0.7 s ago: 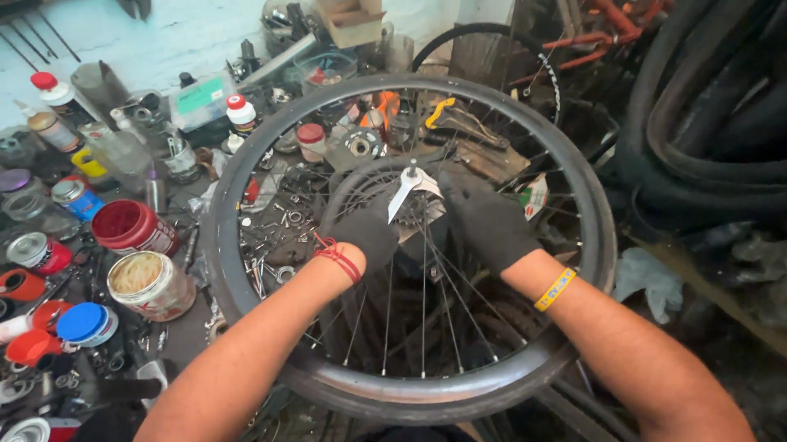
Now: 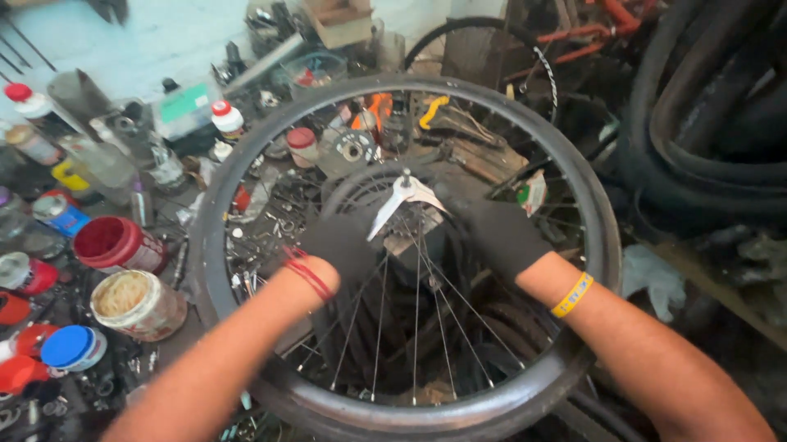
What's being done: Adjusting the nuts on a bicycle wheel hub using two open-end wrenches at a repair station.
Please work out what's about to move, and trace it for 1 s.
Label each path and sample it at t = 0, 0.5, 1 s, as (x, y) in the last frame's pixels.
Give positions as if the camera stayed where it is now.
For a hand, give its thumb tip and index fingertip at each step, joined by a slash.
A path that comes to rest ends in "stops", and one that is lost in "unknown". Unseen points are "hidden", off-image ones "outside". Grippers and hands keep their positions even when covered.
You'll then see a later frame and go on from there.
left hand: (380, 241)/(367, 225) (377, 221)/(371, 226) (376, 226)/(378, 228)
right hand: (446, 230)/(445, 198) (437, 229)/(458, 220) (450, 221)/(433, 187)

